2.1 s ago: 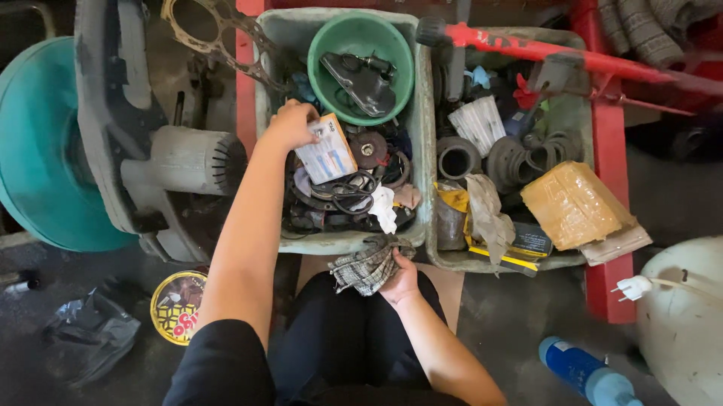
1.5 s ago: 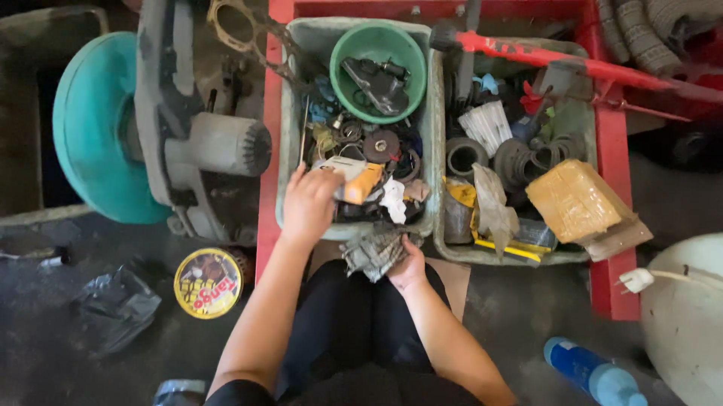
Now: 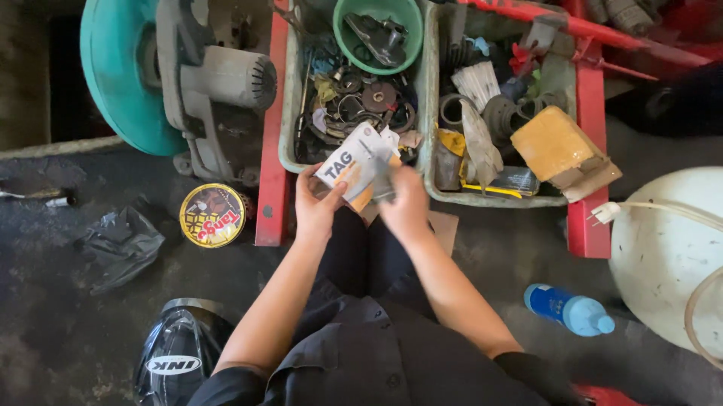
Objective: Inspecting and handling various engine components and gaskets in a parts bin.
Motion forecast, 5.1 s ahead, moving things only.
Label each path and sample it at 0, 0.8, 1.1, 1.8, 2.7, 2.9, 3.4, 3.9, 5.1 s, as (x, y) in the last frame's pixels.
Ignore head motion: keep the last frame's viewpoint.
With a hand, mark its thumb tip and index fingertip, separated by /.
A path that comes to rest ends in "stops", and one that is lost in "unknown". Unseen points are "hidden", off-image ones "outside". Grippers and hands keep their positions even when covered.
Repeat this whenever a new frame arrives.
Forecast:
white and orange TAG box: (355, 166) (359, 172) (373, 155) (375, 151) (377, 150) (374, 151) (352, 145) (368, 152) (331, 168)
dirty grey rag: (383, 180) (386, 146) (343, 179) (352, 178) (355, 171) (359, 175) (389, 191) (396, 174) (359, 206)
left hand: (343, 184)/(322, 165) (347, 187)/(329, 164) (344, 187)/(327, 160) (337, 187)/(332, 163) (335, 187)/(338, 161) (338, 186)/(336, 162) (332, 172)/(314, 160) (349, 175)/(311, 143) (290, 165)/(340, 145)
right hand: (380, 186)/(390, 176) (391, 163)/(396, 141) (356, 191)/(351, 169) (362, 195)/(360, 169) (369, 181)/(369, 165) (364, 189)/(367, 166) (407, 166)/(403, 158) (384, 176)/(395, 155) (372, 218)/(349, 200)

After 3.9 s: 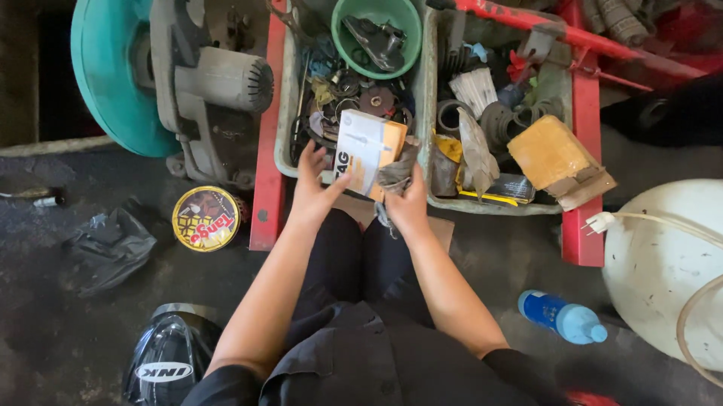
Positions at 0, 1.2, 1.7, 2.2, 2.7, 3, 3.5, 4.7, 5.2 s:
white and orange TAG box: (368, 153) (331, 169) (351, 179) (366, 187) (321, 128) (387, 99) (470, 86) (456, 66) (456, 66)
dirty grey rag: (396, 176) (359, 209) (378, 215) (377, 232) (370, 219) (381, 208) (390, 214) (396, 215) (384, 209)
left hand: (349, 177)/(310, 143) (289, 165)/(340, 146) (353, 172)/(329, 147) (345, 178)/(336, 170) (306, 136)/(295, 134) (369, 105)/(357, 99) (460, 96)/(443, 98) (449, 97)/(434, 93) (341, 143)/(338, 141)
right hand: (384, 179)/(395, 157) (371, 221)/(348, 203) (387, 186)/(387, 174) (376, 203)/(375, 193) (384, 199)/(375, 200) (401, 192)/(382, 190) (409, 194)/(396, 190) (409, 195)/(396, 188) (404, 191)/(390, 188)

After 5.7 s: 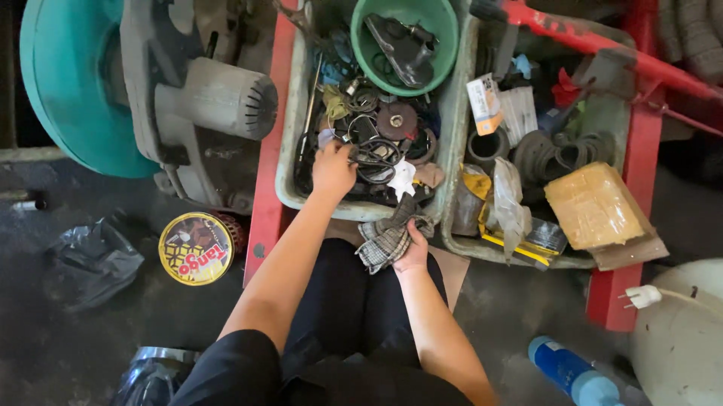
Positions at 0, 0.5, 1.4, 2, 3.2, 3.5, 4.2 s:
dirty grey rag: (387, 238) (386, 239) (391, 224) (372, 260) (449, 291) (391, 326) (451, 268)
large black metal scissors: (368, 156) (366, 153) (318, 115) (345, 203) (309, 294) (338, 315) (355, 351)
left hand: (354, 166)/(352, 148) (358, 166)/(352, 150) (330, 132)/(323, 108) (350, 214)/(356, 204) (227, 265)/(253, 273) (285, 280)/(304, 295) (324, 309)/(342, 318)
right hand: (412, 220)/(398, 214) (409, 220)/(398, 212) (415, 205)/(403, 197) (371, 253)/(369, 226) (453, 269)/(441, 266) (404, 323)/(412, 302) (495, 263)/(463, 243)

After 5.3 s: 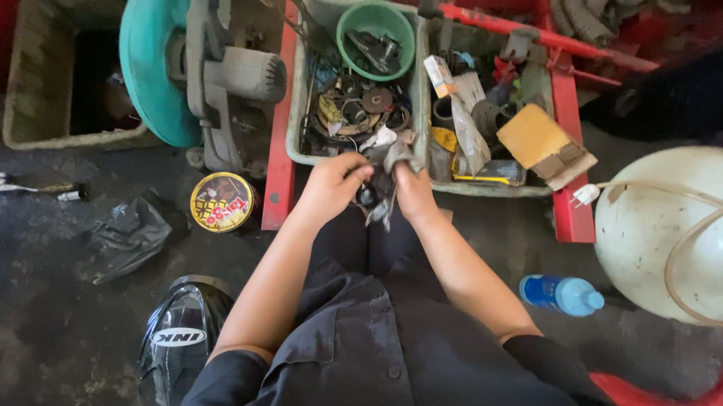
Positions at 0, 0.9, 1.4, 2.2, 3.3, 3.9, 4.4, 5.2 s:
dirty grey rag: (390, 171) (395, 161) (415, 161) (398, 141) (397, 117) (423, 141) (471, 135) (374, 185)
large black metal scissors: (366, 189) (368, 182) (369, 180) (361, 170) (366, 147) (367, 152) (353, 149) (362, 143)
left hand: (369, 171)/(367, 170) (379, 163)/(364, 147) (359, 140)/(357, 137) (333, 102)/(334, 116) (374, 86)/(376, 83) (297, 84)/(313, 93) (278, 105)/(294, 122) (291, 139)/(312, 137)
right hand: (401, 160)/(391, 155) (392, 159)/(383, 152) (415, 138)/(412, 136) (403, 109)/(399, 113) (399, 108)/(400, 101) (452, 95)/(439, 95) (505, 110)/(494, 108) (376, 162)/(379, 149)

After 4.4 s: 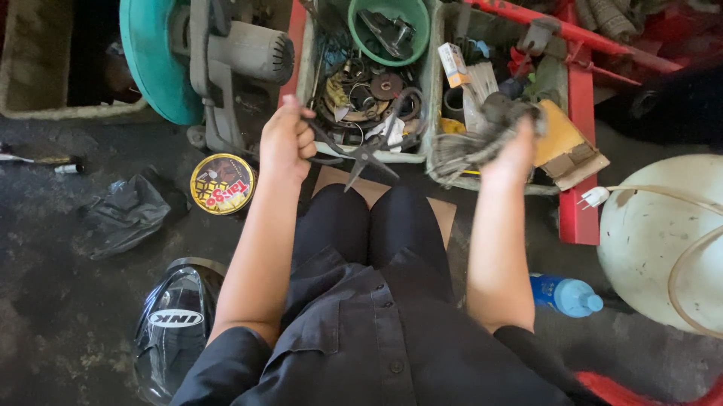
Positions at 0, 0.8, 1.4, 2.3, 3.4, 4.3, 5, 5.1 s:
dirty grey rag: (483, 138) (381, 183) (384, 179) (406, 191) (428, 165) (395, 171) (392, 168) (387, 170)
large black metal scissors: (364, 147) (372, 141) (361, 153) (313, 140) (354, 183) (369, 166) (363, 180) (361, 184)
left hand: (288, 97)/(305, 116) (300, 133)/(321, 132) (358, 135)/(366, 141) (312, 109)/(321, 119) (355, 147)/(367, 166) (379, 184)/(373, 178) (378, 189)/(365, 179) (370, 193)/(363, 190)
right hand: (521, 115)/(509, 111) (384, 160)/(388, 147) (381, 185)/(382, 160) (409, 181)/(413, 163) (429, 163)/(445, 142) (396, 177)/(404, 153) (388, 172)/(395, 154) (386, 174)/(387, 160)

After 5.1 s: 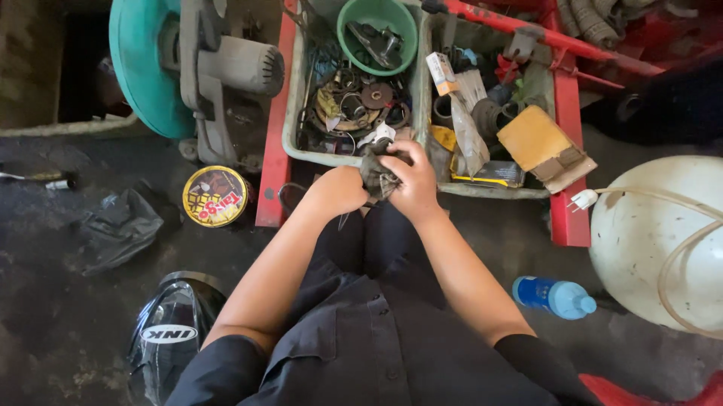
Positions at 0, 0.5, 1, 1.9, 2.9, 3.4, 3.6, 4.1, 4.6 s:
dirty grey rag: (381, 170) (425, 177) (397, 208) (427, 186) (429, 181) (428, 177) (429, 185) (389, 203) (384, 217)
large black metal scissors: (356, 185) (340, 171) (342, 158) (369, 157) (369, 158) (365, 152) (371, 158) (357, 157) (364, 171)
left hand: (366, 194)/(359, 192) (353, 161)/(358, 163) (318, 149)/(331, 139) (328, 165)/(333, 172) (320, 160)/(325, 165) (315, 154)/(321, 159) (319, 160)/(326, 166) (333, 181)/(345, 189) (336, 181)/(344, 187)
right hand: (380, 174)/(381, 160) (430, 165)/(442, 152) (396, 191)/(392, 177) (424, 186)/(430, 160) (455, 160)/(455, 148) (428, 168)/(431, 147) (432, 164)/(427, 154) (379, 205)/(403, 183) (384, 205)/(386, 189)

